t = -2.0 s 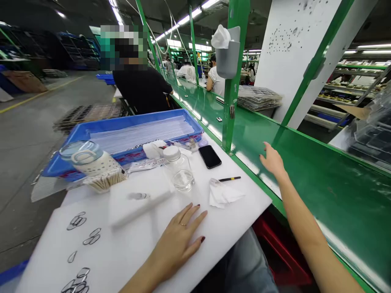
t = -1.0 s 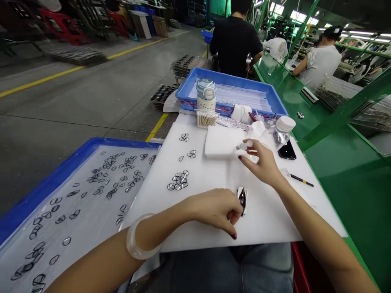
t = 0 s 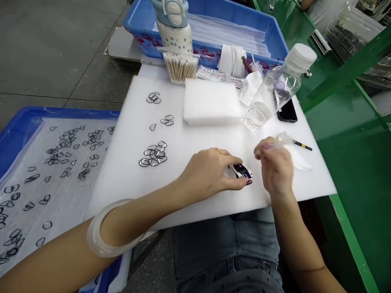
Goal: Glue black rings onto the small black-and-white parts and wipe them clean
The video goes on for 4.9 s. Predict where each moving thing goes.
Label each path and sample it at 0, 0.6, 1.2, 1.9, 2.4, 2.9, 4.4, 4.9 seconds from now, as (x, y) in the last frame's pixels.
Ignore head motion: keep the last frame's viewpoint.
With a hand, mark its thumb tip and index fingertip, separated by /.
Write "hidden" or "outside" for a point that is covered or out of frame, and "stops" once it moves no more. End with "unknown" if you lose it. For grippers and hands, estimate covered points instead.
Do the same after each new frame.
black-and-white toy car body: (242, 171) (239, 168) (238, 168) (238, 168) (239, 168) (236, 177) (234, 172) (234, 172)
clear glue syringe: (282, 148) (294, 154) (296, 155) (301, 160) (300, 160) (232, 90) stops
white wiping cloth: (299, 160) (299, 160) (299, 160) (299, 160) (299, 160) (299, 160) (361, 34) (328, 91)
left hand: (249, 180)/(243, 165) (247, 177)/(244, 171) (248, 176)/(241, 171) (247, 175)/(242, 170) (249, 178)/(241, 169) (237, 188)/(242, 163) (148, 169)/(157, 163) (170, 178)/(186, 176)
right hand: (267, 140)/(265, 155) (358, 133)/(284, 173) (337, 141)/(281, 175) (370, 142)/(282, 176) (384, 148)/(289, 179) (261, 81)/(252, 84) (324, 40)/(316, 41) (358, 83)/(334, 93)

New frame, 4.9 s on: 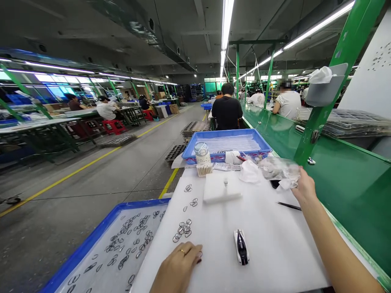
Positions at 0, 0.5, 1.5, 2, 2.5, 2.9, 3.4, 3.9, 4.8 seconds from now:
black-and-white toy car body: (241, 247) (241, 247) (241, 247) (241, 247) (240, 244) (240, 246) (241, 244) (242, 253) (346, 233)
white wiping cloth: (280, 171) (286, 169) (236, 250) (256, 230) (255, 243) (255, 245) (255, 244) (252, 254) (265, 211)
small black ring: hidden hidden (227, 256) (235, 252) hidden hidden hidden hidden hidden
left hand: (189, 254)/(201, 254) (221, 257)/(222, 254) (230, 255)/(230, 250) (236, 253)/(233, 247) (241, 251)/(241, 240) (237, 251)/(238, 235) (236, 251)/(239, 236) (242, 255)/(242, 241) (230, 247)/(232, 243)
right hand: (298, 161)/(294, 167) (290, 163)/(293, 161) (237, 254)/(233, 255) (258, 229)/(256, 234) (248, 242)/(247, 244) (247, 243)/(246, 245) (246, 245)/(246, 245) (257, 261)/(250, 257) (342, 240)/(346, 227)

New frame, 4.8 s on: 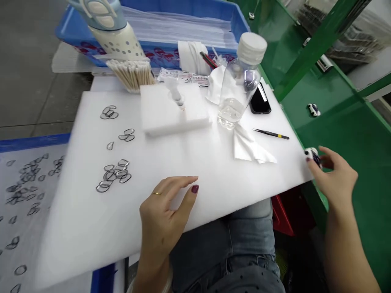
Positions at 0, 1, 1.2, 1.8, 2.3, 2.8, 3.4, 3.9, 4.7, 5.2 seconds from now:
black-and-white toy car body: (313, 155) (358, 199) (358, 199) (358, 199) (358, 199) hidden hidden hidden hidden hidden
black-and-white toy car body: (313, 109) (281, 133) (207, 189) (204, 178) (215, 189) (213, 186) (215, 186) (216, 187) (210, 187) (210, 181)
clear glue syringe: (176, 95) (176, 95) (176, 95) (178, 106) (222, 160) (251, 170) (256, 169) (218, 133) (176, 93) (176, 93)
white wiping cloth: (250, 148) (250, 148) (250, 148) (250, 148) (250, 148) (250, 148) (250, 148) (250, 148) (244, 145) (273, 162)
left hand: (193, 186)/(197, 180) (206, 185)/(205, 170) (203, 190)/(194, 164) (202, 195)/(214, 173) (217, 193)/(213, 177) (220, 190)/(213, 179) (219, 190)/(213, 180) (223, 193)/(214, 181) (207, 208)/(211, 187) (120, 174)/(136, 170)
right hand: (306, 161)/(314, 150) (288, 143)/(293, 128) (226, 180)/(211, 179) (175, 110)/(175, 109) (223, 161)/(220, 162) (287, 155)/(249, 182) (293, 141)/(252, 186) unknown

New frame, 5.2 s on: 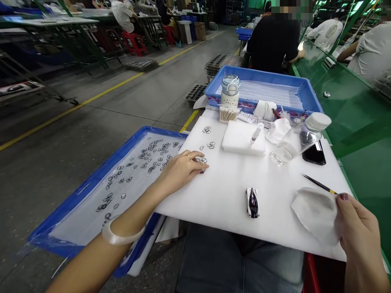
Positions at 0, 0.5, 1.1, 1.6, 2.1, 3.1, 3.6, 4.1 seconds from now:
white wiping cloth: (316, 213) (359, 234) (309, 224) (245, 209) (265, 205) (255, 223) (251, 207) (301, 207)
small black ring: hidden hidden (247, 200) (236, 204) (241, 204) (242, 208) (239, 206) (242, 203)
left hand: (202, 167)/(208, 168) (199, 181)/(209, 184) (243, 200)/(244, 197) (243, 205)/(242, 200) (244, 207)/(245, 201) (242, 207)/(243, 204) (243, 206)/(241, 201) (244, 205)/(242, 199)
right hand: (334, 201)/(334, 199) (389, 218)/(374, 236) (305, 206)/(311, 218) (251, 215)/(244, 209) (266, 210)/(258, 210) (245, 214)/(245, 221) (258, 213)/(247, 207) (322, 203)/(313, 203)

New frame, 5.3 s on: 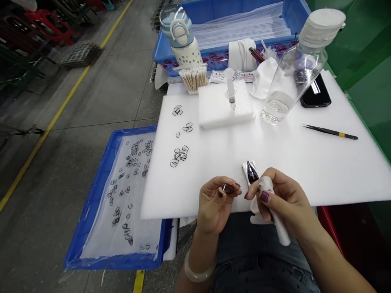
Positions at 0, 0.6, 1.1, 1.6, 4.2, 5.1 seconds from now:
white wiping cloth: (269, 205) (335, 178) (359, 189) (382, 199) (324, 169) (280, 169)
small black ring: hidden hidden hidden hidden (238, 186) (248, 180)
left hand: (226, 190)/(231, 184) (206, 171)/(209, 165) (181, 127)/(181, 118) (188, 114)/(182, 99) (237, 185)/(241, 178) (250, 184)/(248, 178)
right hand: (258, 193)/(261, 193) (331, 164)/(336, 168) unknown

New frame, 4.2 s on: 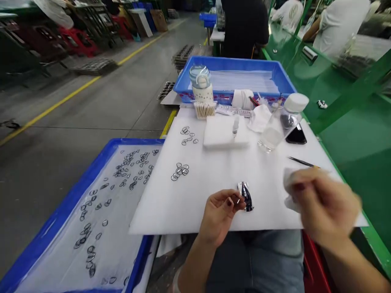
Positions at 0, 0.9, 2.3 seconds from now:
white wiping cloth: (292, 187) (267, 190) (250, 202)
small black ring: (234, 201) (241, 198) hidden
left hand: (234, 199)/(236, 195) (242, 202)/(242, 195) (246, 206)/(249, 189)
right hand: (298, 172)/(292, 183) (268, 192)/(262, 192) (257, 209)/(249, 204)

